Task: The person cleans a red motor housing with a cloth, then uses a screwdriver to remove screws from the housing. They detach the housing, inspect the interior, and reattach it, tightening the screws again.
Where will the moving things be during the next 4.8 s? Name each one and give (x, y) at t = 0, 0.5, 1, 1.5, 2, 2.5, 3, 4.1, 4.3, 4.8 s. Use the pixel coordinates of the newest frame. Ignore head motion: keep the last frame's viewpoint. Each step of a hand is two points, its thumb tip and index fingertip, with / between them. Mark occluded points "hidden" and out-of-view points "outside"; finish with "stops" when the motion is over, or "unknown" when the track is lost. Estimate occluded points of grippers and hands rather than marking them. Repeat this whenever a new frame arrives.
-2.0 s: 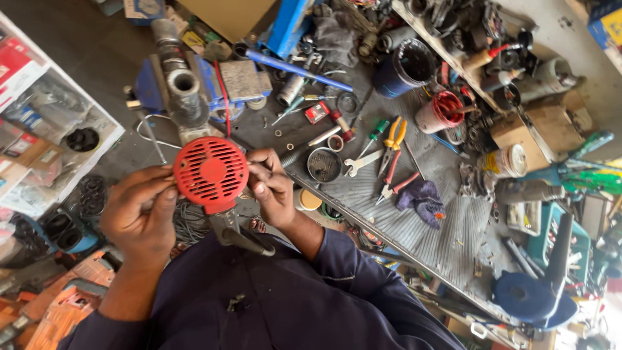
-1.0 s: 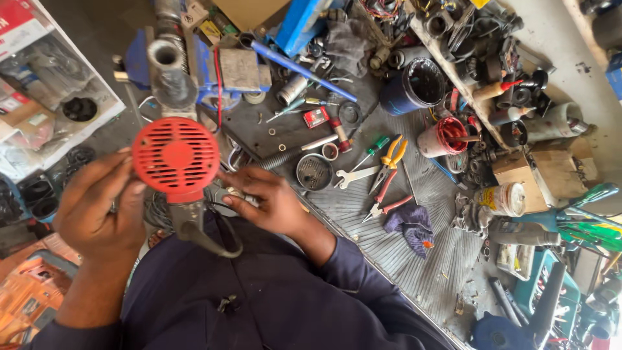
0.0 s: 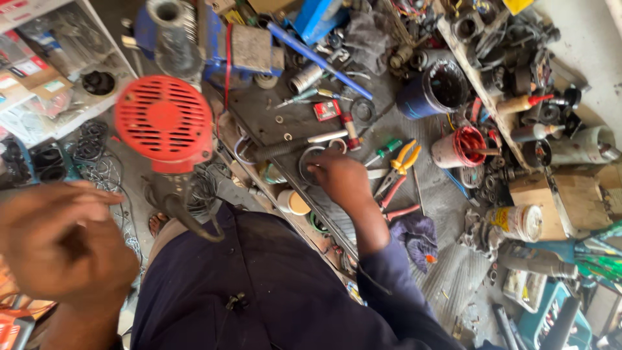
small black brush cap: hidden (150, 227) (110, 117) (120, 122) (123, 125) (125, 125) (123, 126) (127, 129) (127, 128) (133, 130)
left hand: (108, 202)/(97, 205) (151, 245)/(140, 224) (109, 135)/(95, 108) (121, 140)/(105, 119) (123, 140)/(109, 121) (127, 137)/(110, 120) (126, 138)/(109, 121) (130, 141)/(110, 121) (130, 139)/(109, 120) (132, 139)/(118, 126)
right hand: (310, 170)/(309, 161) (154, 238)/(153, 229) (147, 95)/(172, 105) (164, 88)/(180, 93) (166, 86)/(179, 90) (158, 85)/(170, 90) (159, 90)/(174, 95) (152, 93)/(169, 93) (150, 93)/(166, 94) (144, 90)/(165, 94)

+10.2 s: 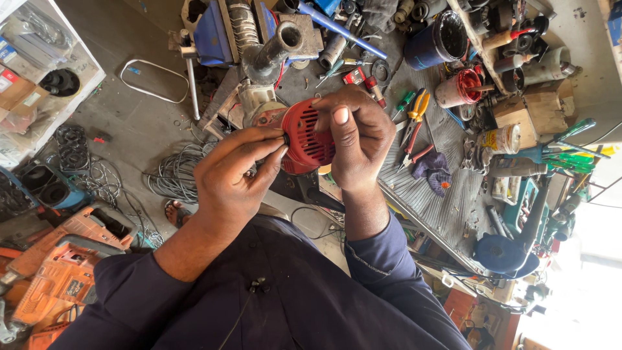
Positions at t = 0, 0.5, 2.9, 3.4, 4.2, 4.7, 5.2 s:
orange-handled screwdriver: (433, 147) (433, 147) (433, 147) (433, 147) (505, 152) (367, 221) (187, 222)
right hand: (337, 108)/(320, 104) (339, 111)/(320, 105) (390, 142)/(390, 125) (427, 133)/(431, 125) (528, 144)/(544, 134) (424, 218)/(410, 212) (213, 208)/(208, 202)

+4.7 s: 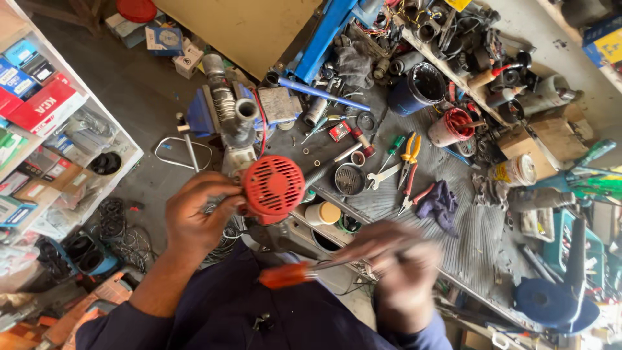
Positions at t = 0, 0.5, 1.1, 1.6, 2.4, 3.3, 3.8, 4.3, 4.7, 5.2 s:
orange-handled screwdriver: (326, 265) (168, 279) hidden hidden (127, 251) (103, 244) (109, 243) (112, 247) (97, 257) (109, 259)
left hand: (243, 197)/(236, 188) (243, 203)/(239, 192) (243, 202)/(239, 193) (242, 200)/(237, 190) (245, 205)/(238, 192) (224, 216)/(218, 180) (27, 258)/(58, 272) (39, 296)/(48, 233) (35, 289)/(64, 272) (47, 294)/(52, 245)
right hand: (374, 258)/(365, 253) (196, 262)/(191, 258) (198, 231)/(192, 211) (199, 226)/(194, 213) (198, 236)/(202, 220) (232, 217)/(217, 202) (205, 217)/(204, 210) (225, 206)/(220, 198) (203, 212)/(195, 220) (202, 218)/(199, 212)

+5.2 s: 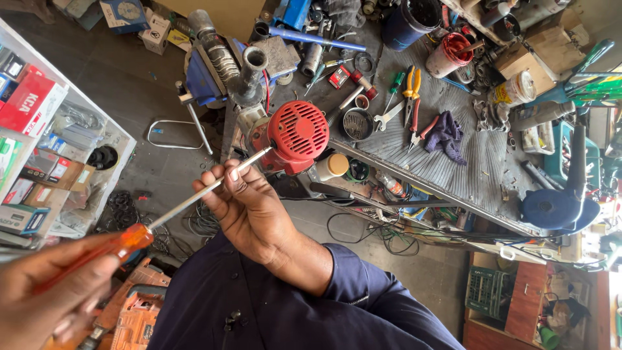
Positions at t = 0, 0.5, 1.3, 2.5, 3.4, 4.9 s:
orange-handled screwdriver: (155, 224) (155, 220) (144, 210) (481, 130) (457, 117) (457, 117)
left hand: (101, 270)/(89, 227) (100, 260)/(109, 232) (94, 256)/(107, 214) (254, 205)/(256, 179) (292, 142)/(279, 126) (319, 142)/(308, 94)
right hand: (232, 172)/(228, 167) (242, 169)/(236, 161) (249, 161)/(250, 155) (446, 138)/(414, 144) (372, 131)/(373, 122) (306, 139)/(313, 129)

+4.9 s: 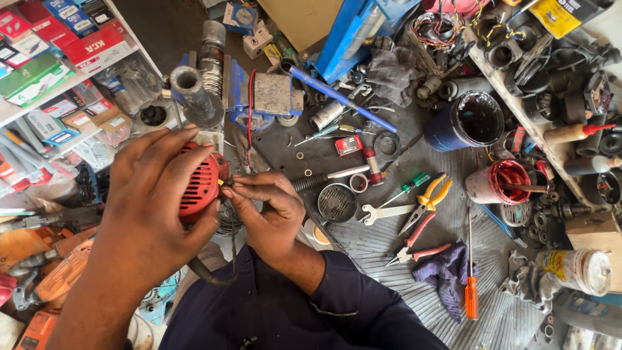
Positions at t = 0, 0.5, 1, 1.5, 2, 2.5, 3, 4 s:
right hand: (228, 194)/(237, 187) (228, 190)/(230, 181) (231, 188)/(230, 179) (234, 191)/(225, 185) (236, 184)/(227, 180) (229, 183)/(226, 182) (229, 185)/(225, 175) (227, 186)/(227, 176)

